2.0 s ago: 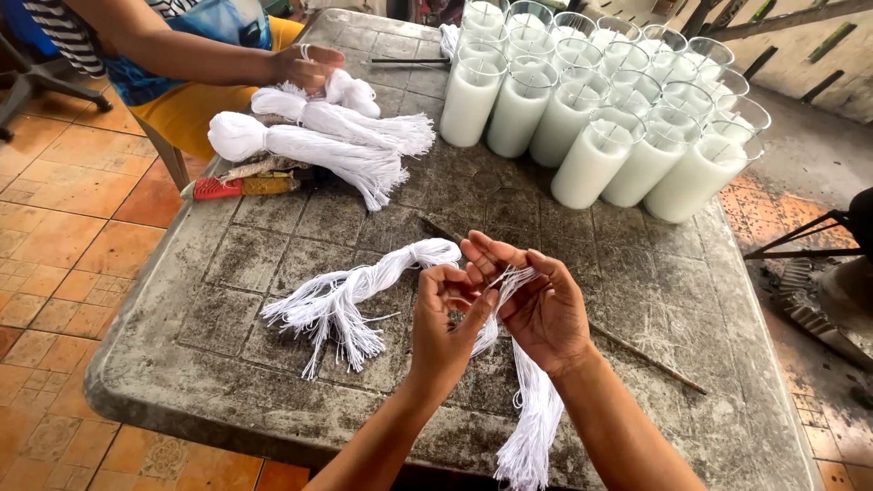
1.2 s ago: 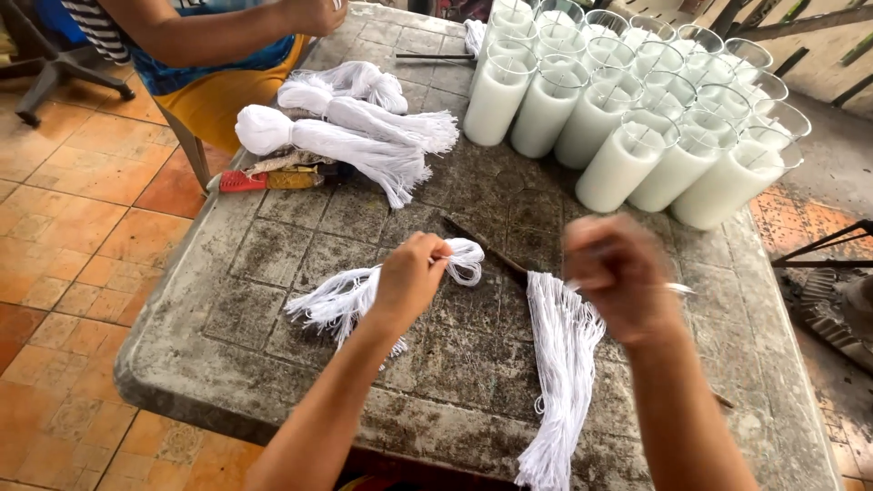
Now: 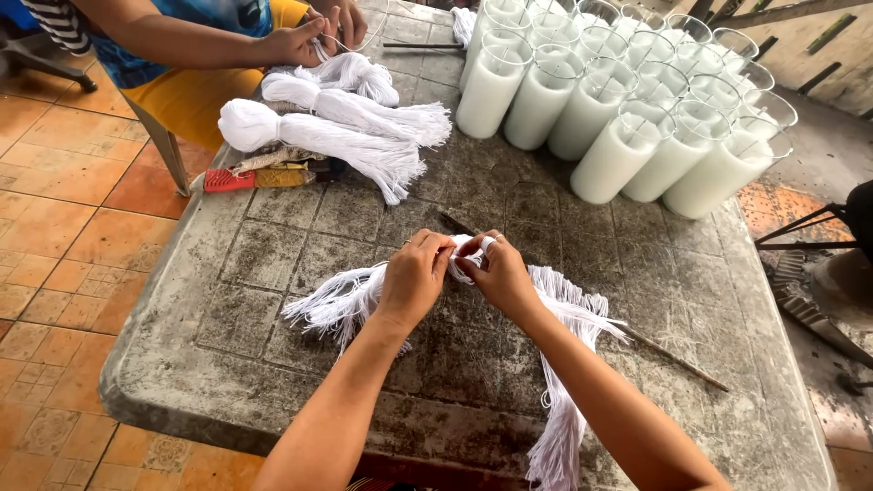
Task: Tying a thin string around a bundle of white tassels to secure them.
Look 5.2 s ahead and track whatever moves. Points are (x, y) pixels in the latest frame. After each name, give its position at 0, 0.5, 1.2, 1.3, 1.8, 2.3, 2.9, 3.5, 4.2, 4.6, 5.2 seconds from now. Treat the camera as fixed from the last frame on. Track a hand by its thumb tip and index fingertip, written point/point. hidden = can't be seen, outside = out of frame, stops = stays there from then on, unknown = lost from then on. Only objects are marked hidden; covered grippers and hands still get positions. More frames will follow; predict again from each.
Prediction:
small bunch of looped white strings: (580, 315) (524, 259) (595, 252) (611, 249) (589, 318) (563, 322) (561, 320) (516, 284) (531, 267) (542, 268) (556, 274)
thin white string: hidden (482, 269) (523, 319) (529, 312) (526, 305) (457, 327) (446, 317) (466, 314) (479, 311) (499, 310) (524, 324)
left hand: (452, 248)/(452, 248) (442, 263)/(449, 252) (533, 285)/(553, 263) (539, 288)/(558, 278) (454, 323)/(457, 325) (436, 329)/(426, 326) (418, 318)/(418, 319) (430, 306)/(425, 302) (421, 327)/(416, 321) (470, 337)/(457, 341) (517, 303)/(526, 283)
right hand: (458, 262)/(462, 255) (492, 278)/(491, 278) (534, 264)/(538, 253) (546, 257)/(551, 247) (591, 265)/(592, 257) (465, 338)/(466, 319) (469, 329)/(474, 315) (483, 323)/(490, 310) (487, 286)/(490, 267) (500, 281)/(496, 277) (513, 293)/(513, 296)

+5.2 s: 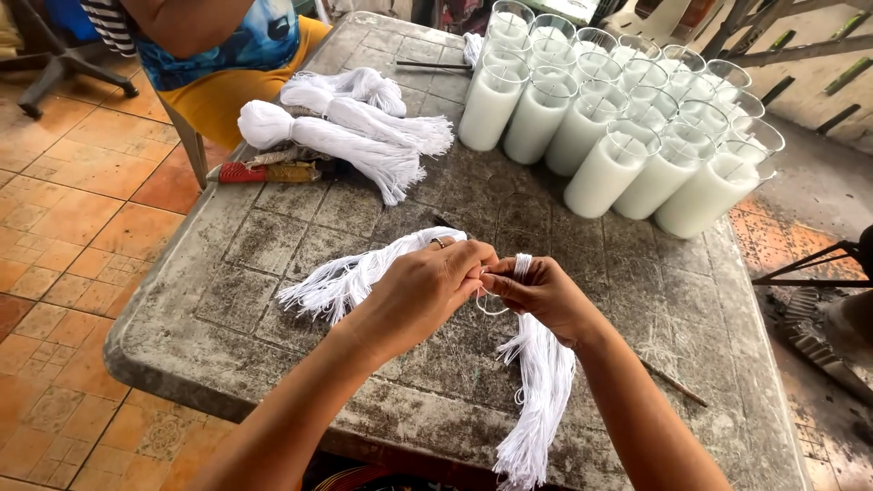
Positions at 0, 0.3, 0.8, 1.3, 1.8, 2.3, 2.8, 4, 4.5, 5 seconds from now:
small bunch of looped white strings: (522, 266) (518, 266) (516, 265) (513, 265) (512, 265) (523, 264) (576, 302) (510, 250) (538, 324) (537, 314)
thin white string: (487, 308) (488, 303) (488, 303) (482, 311) (481, 306) (492, 307) (508, 250) (458, 277) (450, 333) (517, 282)
left hand: (479, 286)/(486, 265) (476, 274)/(483, 258) (468, 260)/(467, 257) (459, 275)/(459, 271) (473, 270)/(465, 273) (481, 277)/(489, 251) (386, 257)/(396, 269) (450, 296)/(463, 298) (501, 297)/(501, 289) (527, 322)/(515, 315)
right hand: (481, 281)/(482, 285) (475, 279)/(471, 278) (470, 286)/(475, 284) (464, 290)/(465, 284) (466, 292)/(466, 286) (469, 287)/(475, 276) (588, 246)/(597, 254) (464, 270)/(464, 262) (505, 296)/(506, 293) (520, 275)/(523, 273)

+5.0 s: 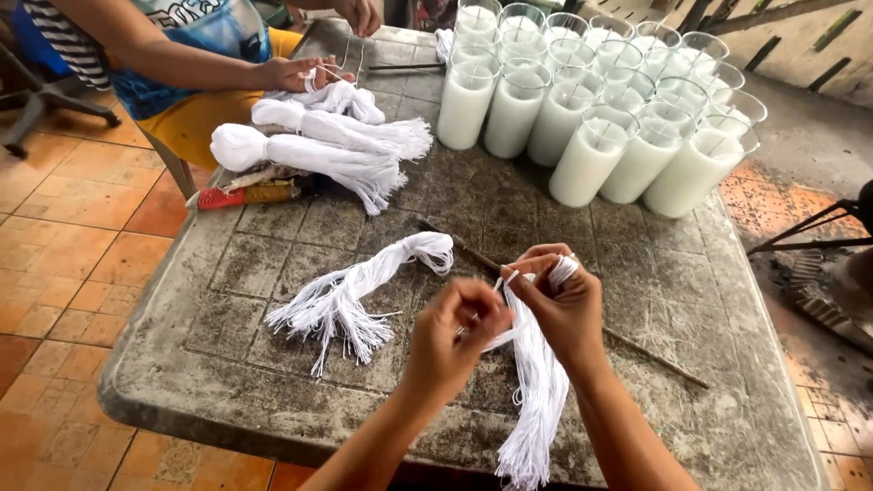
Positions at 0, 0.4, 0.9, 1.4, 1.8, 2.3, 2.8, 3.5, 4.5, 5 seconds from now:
small bunch of looped white strings: (525, 314) (525, 328) (528, 331) (522, 331) (509, 335) (504, 334) (512, 332) (521, 334) (505, 313) (504, 299)
thin white string: (502, 284) (512, 275) (512, 287) (504, 281) (483, 288) (471, 287) (488, 275) (495, 280) (485, 264) (494, 301)
left hand: (513, 323)/(503, 317) (508, 278)/(502, 272) (503, 282)/(505, 280) (504, 282)/(505, 269) (475, 271)/(474, 270) (452, 263)/(457, 270) (471, 265)/(474, 272) (482, 276)/(485, 279) (468, 260)/(471, 260) (496, 293)/(494, 293)
right hand: (504, 276)/(508, 273) (504, 270)/(509, 271) (510, 282)/(514, 285) (508, 266)/(510, 282) (489, 265)/(485, 278) (473, 263)/(474, 276) (501, 270)/(499, 280) (503, 290)/(506, 287) (505, 266)/(500, 283) (531, 253)/(488, 244)

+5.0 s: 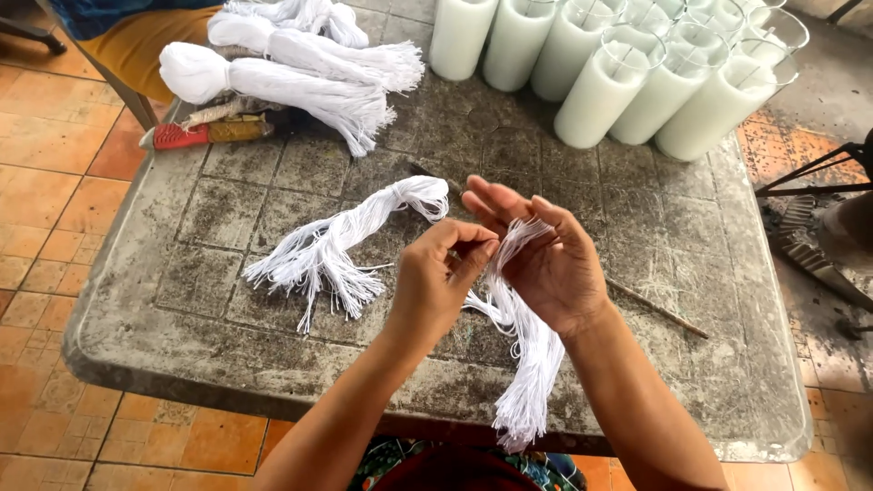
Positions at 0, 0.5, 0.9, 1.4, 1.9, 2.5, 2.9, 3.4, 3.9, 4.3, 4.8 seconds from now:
small bunch of looped white strings: (505, 251) (510, 253) (537, 234) (477, 193) (494, 227) (534, 240) (521, 250) (489, 246) (464, 241) (576, 185) (483, 218)
thin white string: hidden hidden hidden (441, 208) (427, 231) (494, 224) (449, 255) (441, 257) (437, 251) (482, 210) (457, 251)
left hand: (496, 244)/(493, 244) (512, 243)/(487, 219) (494, 266)/(495, 280) (416, 200)/(419, 194) (398, 191)/(412, 183) (444, 250)/(467, 234) (397, 249)/(393, 247) (405, 258)/(396, 259) (430, 245)/(424, 251) (443, 238)/(458, 248) (446, 231)/(441, 233)
right hand: (538, 198)/(488, 188) (526, 199)/(474, 188) (645, 146)/(607, 156) (447, 212)/(453, 204) (460, 275)/(454, 275) (538, 201)/(541, 191) (505, 250)/(509, 237) (466, 273)/(475, 268) (434, 267)/(435, 257) (516, 184)/(526, 194) (449, 243)/(449, 231)

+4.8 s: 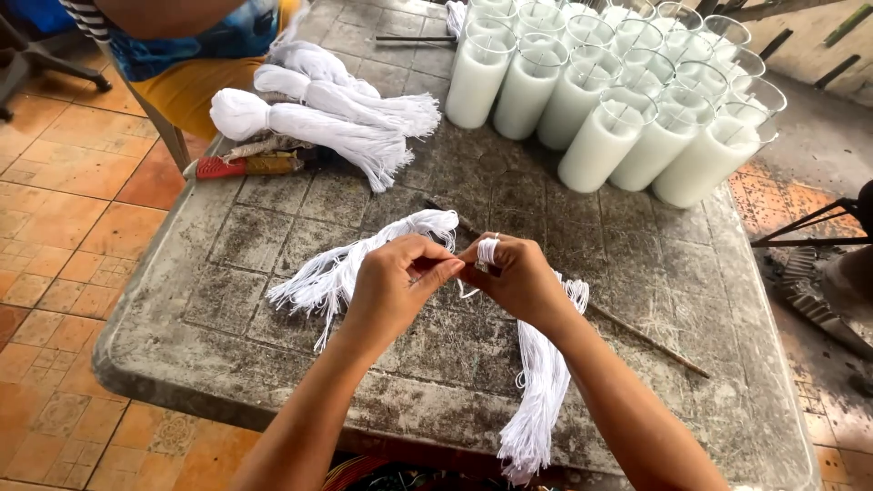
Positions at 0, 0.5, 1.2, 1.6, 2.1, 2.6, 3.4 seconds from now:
small bunch of looped white strings: (487, 252) (501, 283) (514, 298) (514, 310) (509, 316) (508, 321) (511, 309)
thin white string: (462, 281) (435, 273) (495, 255) (500, 254) (496, 258) (482, 264) (475, 272)
left hand: (453, 262)/(448, 264) (463, 271)/(468, 266) (487, 259)/(482, 261) (486, 257)/(493, 255) (488, 258)/(490, 253) (471, 254)/(458, 248) (478, 256)/(460, 227)
right hand: (455, 274)/(455, 263) (462, 269)/(464, 267) (485, 257)/(494, 254) (502, 260)/(502, 261) (506, 248)/(495, 260) (496, 255)/(484, 271) (480, 267)/(480, 261)

